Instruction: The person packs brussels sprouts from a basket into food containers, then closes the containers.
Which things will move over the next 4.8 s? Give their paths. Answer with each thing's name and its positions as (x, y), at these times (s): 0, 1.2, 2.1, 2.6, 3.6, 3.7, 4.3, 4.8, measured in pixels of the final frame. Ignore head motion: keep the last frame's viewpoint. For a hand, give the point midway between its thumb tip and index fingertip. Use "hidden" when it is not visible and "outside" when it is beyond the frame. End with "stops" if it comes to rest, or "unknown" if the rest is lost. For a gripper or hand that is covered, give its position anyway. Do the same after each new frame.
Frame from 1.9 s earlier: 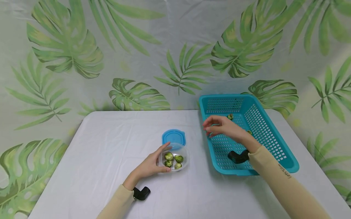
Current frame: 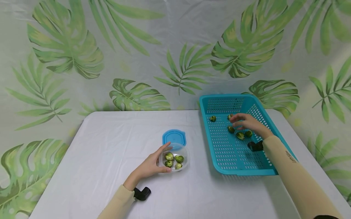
green brussels sprout: (231, 129) (231, 129) (226, 122) (222, 120) (205, 128) (203, 129) (191, 136) (179, 144)
right hand: (233, 122) (231, 126) (227, 119) (223, 118) (208, 125) (206, 126) (193, 134) (182, 141)

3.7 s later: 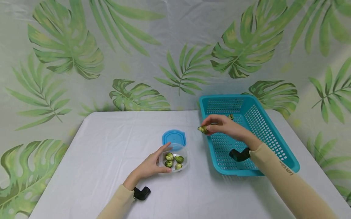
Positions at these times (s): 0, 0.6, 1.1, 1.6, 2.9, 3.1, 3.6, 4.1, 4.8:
green brussels sprout: (203, 130) (191, 137) (179, 144) (177, 154) (176, 160) stops
right hand: (206, 127) (193, 134) (182, 141) (180, 150) (189, 136) (194, 134) (206, 130) (221, 127) (235, 125)

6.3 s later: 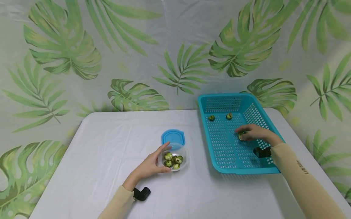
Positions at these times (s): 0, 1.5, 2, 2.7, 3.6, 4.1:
pale green brussels sprout: (241, 136) (233, 127) (223, 128) (208, 131) (188, 138) (180, 143)
right hand: (239, 134) (234, 126) (224, 126) (209, 130) (190, 136) (182, 140)

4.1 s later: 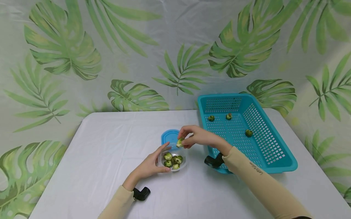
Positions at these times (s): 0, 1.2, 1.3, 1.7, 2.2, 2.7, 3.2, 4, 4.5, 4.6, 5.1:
pale green brussels sprout: (180, 143) (174, 153) stops
right hand: (182, 141) (179, 146) (179, 146) (182, 139) (192, 130) (206, 124) (221, 121) (237, 122) (243, 125) stops

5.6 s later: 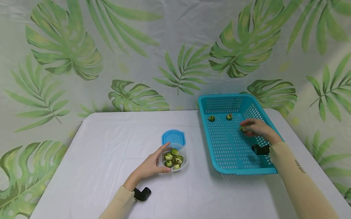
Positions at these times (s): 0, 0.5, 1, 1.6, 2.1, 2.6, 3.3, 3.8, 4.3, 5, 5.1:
green brussels sprout: (243, 128) (238, 126) (226, 124) (211, 126) (197, 132) (185, 140) (180, 148) (179, 153) stops
right hand: (243, 126) (239, 124) (228, 122) (214, 124) (199, 131) (187, 139) (181, 145) (181, 149) (186, 137) (202, 119) (204, 117)

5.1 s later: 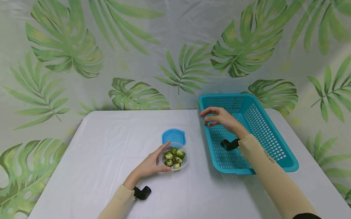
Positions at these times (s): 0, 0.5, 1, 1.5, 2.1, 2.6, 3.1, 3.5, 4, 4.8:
right hand: (205, 117) (213, 111) (217, 112) (217, 116) (215, 118) (215, 119) (214, 120) (214, 120) (215, 116) (218, 113)

